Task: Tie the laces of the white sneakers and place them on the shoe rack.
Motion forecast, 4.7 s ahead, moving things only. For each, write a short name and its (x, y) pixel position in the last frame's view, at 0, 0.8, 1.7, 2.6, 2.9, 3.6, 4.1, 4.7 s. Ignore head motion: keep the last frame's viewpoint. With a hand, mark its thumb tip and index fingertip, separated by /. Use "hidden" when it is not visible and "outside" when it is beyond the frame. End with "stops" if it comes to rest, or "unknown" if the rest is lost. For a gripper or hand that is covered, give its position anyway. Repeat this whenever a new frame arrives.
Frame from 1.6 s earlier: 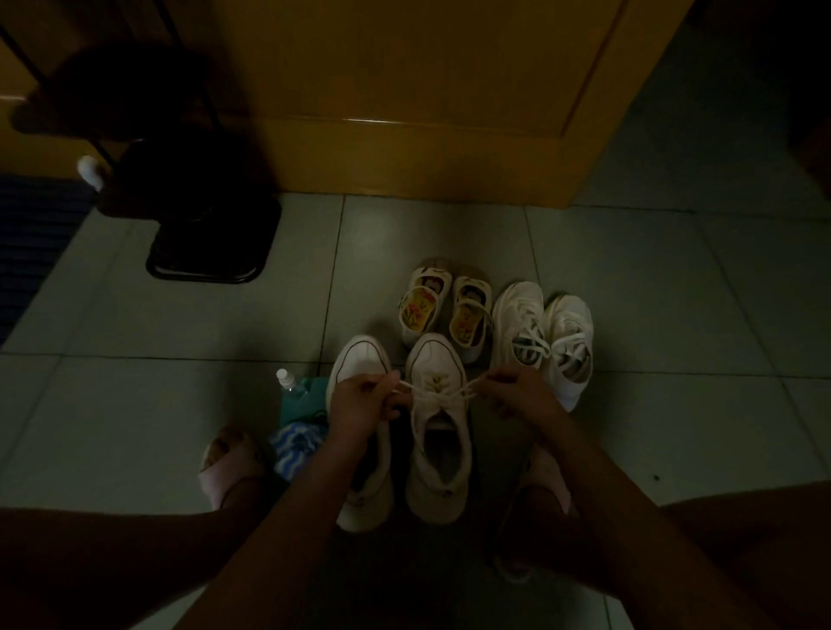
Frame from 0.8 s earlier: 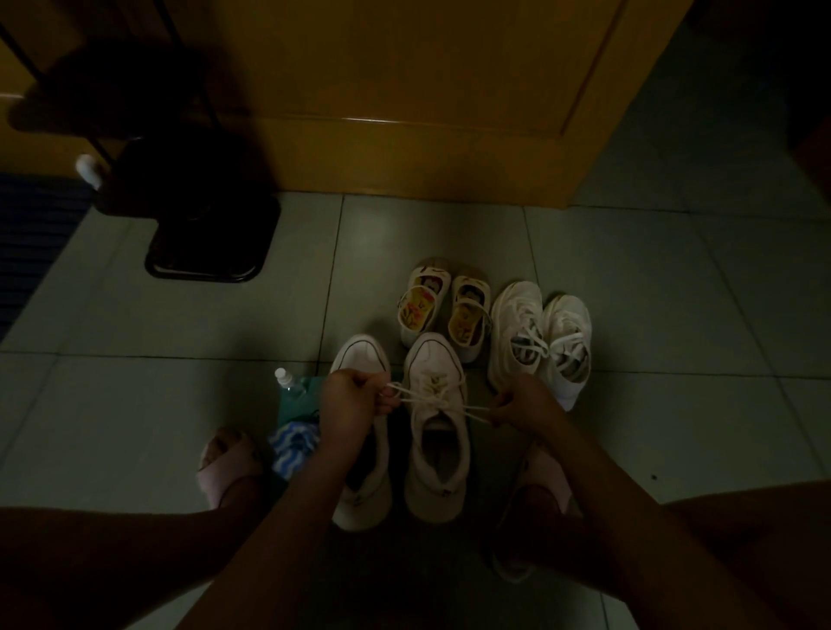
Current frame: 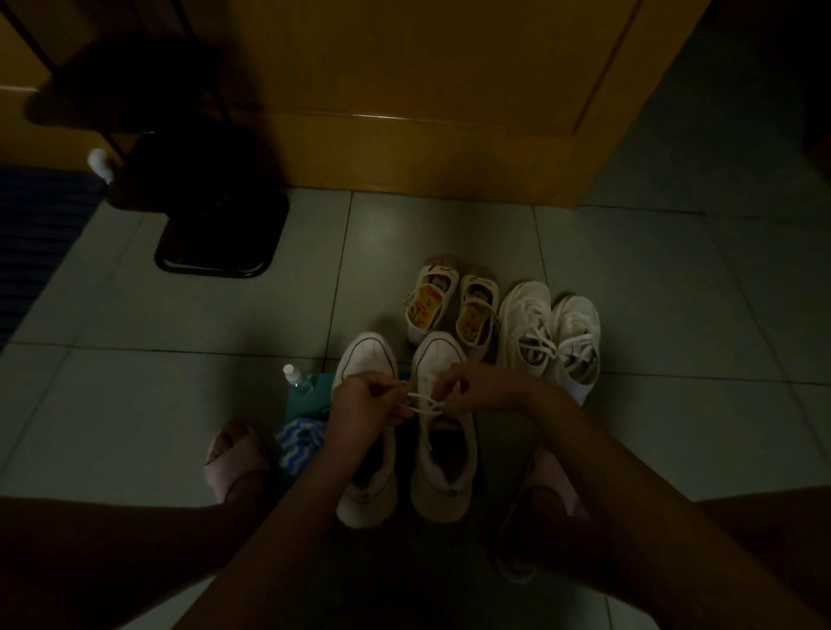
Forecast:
white chunky sneaker: (369, 433) (369, 433) (366, 426) (374, 420) (367, 366) (97, 158) outside outside
white chunky sneaker: (443, 427) (443, 427) (442, 426) (445, 419) (446, 365) (227, 157) (52, 4) outside
left hand: (405, 388)/(404, 392) (397, 383)/(402, 380) (405, 437)/(356, 380) (399, 406)/(375, 390) (390, 358)/(361, 333) (102, 122)/(59, 103) outside outside
right hand: (437, 403)/(434, 400) (445, 388)/(449, 383) (430, 432)/(446, 404) (410, 410)/(469, 397) (424, 368)/(474, 327) (176, 140)/(247, 96) outside outside

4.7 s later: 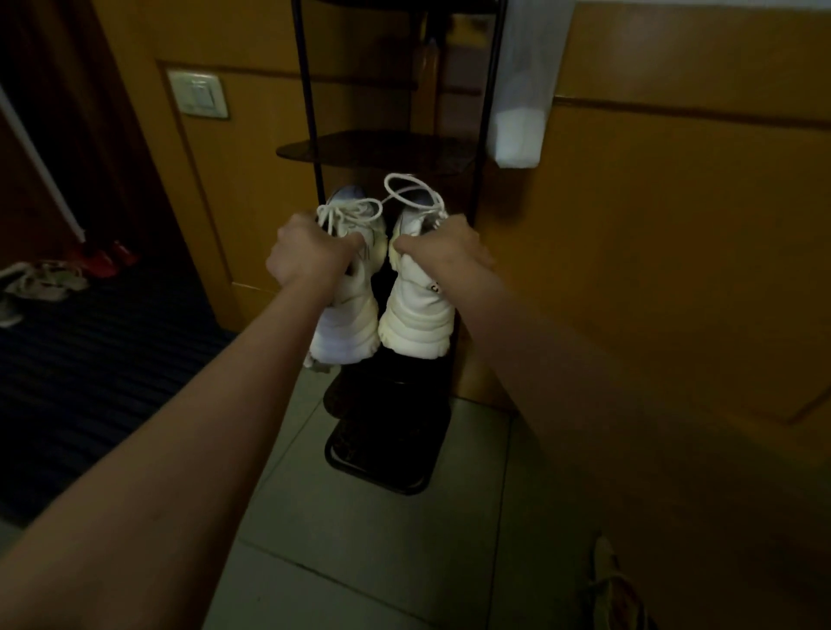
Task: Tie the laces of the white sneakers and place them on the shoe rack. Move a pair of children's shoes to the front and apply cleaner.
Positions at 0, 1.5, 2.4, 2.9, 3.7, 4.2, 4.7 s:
white chunky sneaker: (348, 275) (351, 241) (361, 236) (379, 243) hidden hidden hidden
white chunky sneaker: (418, 273) (412, 244) (424, 240) (424, 240) hidden hidden hidden
child's white strap shoe: (617, 591) (617, 591) (617, 591) (617, 591) (637, 595) (625, 592) (633, 594)
left hand: (361, 231)/(325, 232) (377, 236)/(324, 188) (373, 260)/(336, 227) (633, 513)/(594, 487) outside/(620, 591) (641, 626)/(602, 583) outside/(609, 599)
right hand: (390, 231)/(434, 226) (381, 240)/(436, 209) (452, 284)/(483, 255) (720, 556)/(719, 550) outside outside outside

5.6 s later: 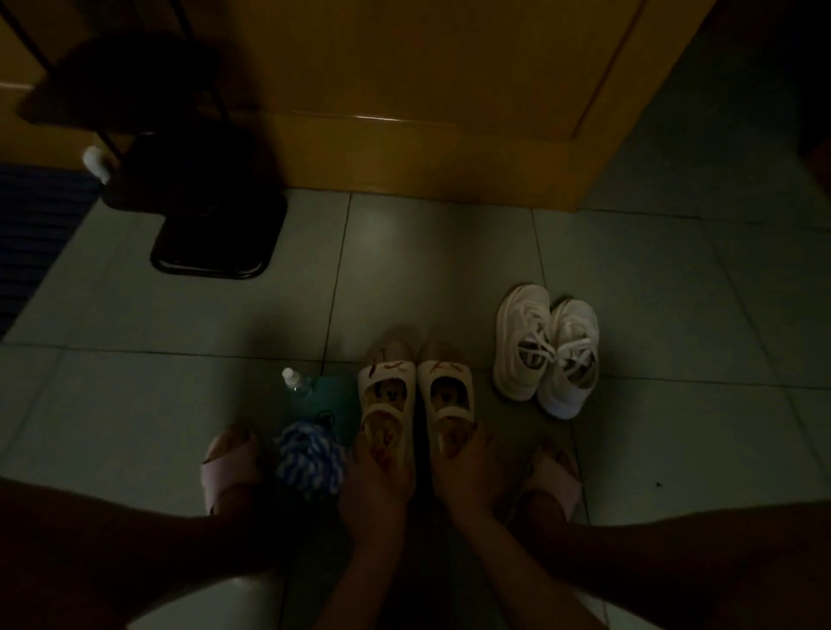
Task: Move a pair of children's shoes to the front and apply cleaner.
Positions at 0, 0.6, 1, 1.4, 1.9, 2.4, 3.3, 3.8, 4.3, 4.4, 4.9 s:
child's white strap shoe: (387, 416) (388, 424) (386, 435) stops
child's white strap shoe: (448, 416) (449, 428) stops
small clear spray bottle: (296, 384) (296, 384) (296, 384) (299, 382) (358, 337) (382, 344) (412, 341) (412, 339) (409, 344) (417, 341) (468, 343)
left hand: (403, 456)/(372, 434) (398, 440)/(377, 444) (299, 378)/(267, 361) (300, 367)/(299, 371) (352, 329)/(352, 312) (381, 328)/(377, 320) (375, 395)/(360, 403) (372, 399)/(357, 398) (371, 399)/(359, 399) (371, 400)/(358, 398) (372, 398)/(359, 391)
right hand: (435, 437)/(479, 424) (436, 426)/(496, 415) (391, 359)/(403, 347) (365, 377)/(354, 356) (366, 326)/(351, 336) (378, 314)/(360, 332) (374, 329)/(392, 348) (383, 326)/(396, 338) (376, 335)/(390, 345) (390, 333)/(404, 343) (436, 327)/(448, 345)

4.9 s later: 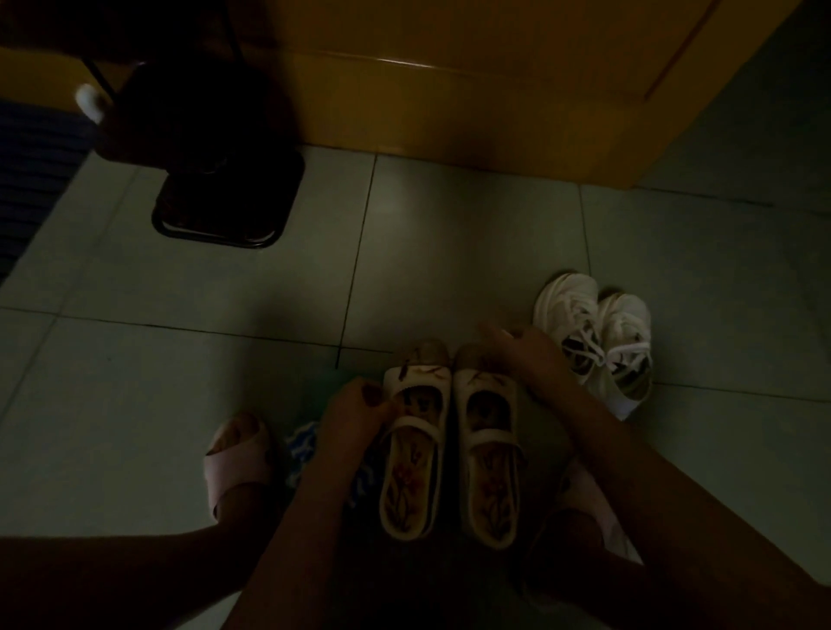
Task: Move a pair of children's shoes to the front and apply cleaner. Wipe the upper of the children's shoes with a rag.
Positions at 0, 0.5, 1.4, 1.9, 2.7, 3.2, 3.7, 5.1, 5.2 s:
small clear spray bottle: (513, 343) (524, 353) (459, 307) (329, 383) (332, 389) stops
blue and white striped rag: (327, 462) (327, 462) (341, 472) (312, 462) (407, 341) (394, 348) (391, 357) (386, 368) (393, 367)
left hand: (399, 400)/(383, 389) (406, 400)/(385, 384) (345, 427)/(326, 402) (320, 424)/(299, 420) (401, 315)/(395, 314) (419, 400)/(395, 408) (402, 405)/(385, 407) (399, 404)/(387, 416) (400, 403)/(386, 419)
right hand: (479, 323)/(488, 342) (499, 338)/(506, 363) (440, 303)/(441, 296) (322, 390)/(320, 371) (413, 337)/(414, 307) (386, 352)/(381, 348) (415, 378)/(395, 368) (403, 388)/(389, 383) (412, 389)/(403, 370)

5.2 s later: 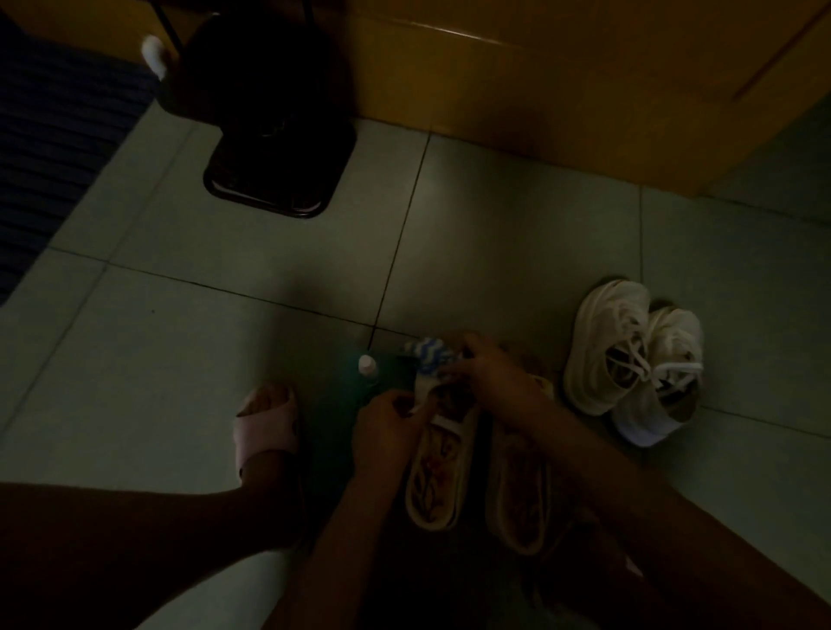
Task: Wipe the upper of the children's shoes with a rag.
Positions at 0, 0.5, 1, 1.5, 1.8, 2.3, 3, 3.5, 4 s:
blue and white striped rag: (432, 356) (483, 334) (456, 335) (473, 352) (483, 346) (488, 355) (503, 360) (475, 394) (427, 381)
left hand: (435, 393)/(418, 406) (434, 396)/(414, 391) (433, 394)/(415, 393) (434, 394)/(415, 390) (434, 393)/(414, 390) (427, 398)/(413, 395) (419, 399)/(409, 393) (421, 400)/(411, 395) (425, 402)/(415, 401)
right hand: (448, 380)/(440, 360) (476, 324)/(472, 309) (447, 358)/(449, 344) (469, 366)/(466, 346) (475, 347)/(476, 332) (481, 355)/(486, 345) (491, 354)/(489, 360) (477, 396)/(477, 381) (436, 388)/(422, 374)

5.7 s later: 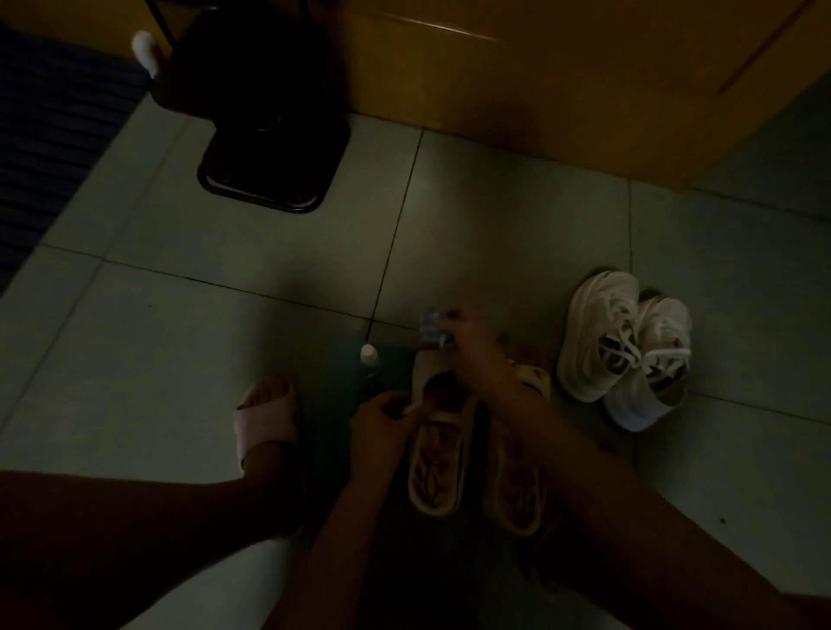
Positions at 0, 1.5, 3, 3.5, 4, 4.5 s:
child's white strap shoe: (441, 422) (444, 417) hidden (428, 416) (423, 419) (421, 420)
blue and white striped rag: (438, 330) (490, 342) (478, 338) (454, 379) (457, 329) (444, 410)
left hand: (427, 405)/(411, 397) (482, 420)/(417, 373) unknown
right hand: (452, 340)/(433, 324) (493, 352)/(489, 325) (482, 354)/(476, 324) (450, 387)/(455, 373) (462, 349)/(451, 319) (424, 412)/(430, 406)

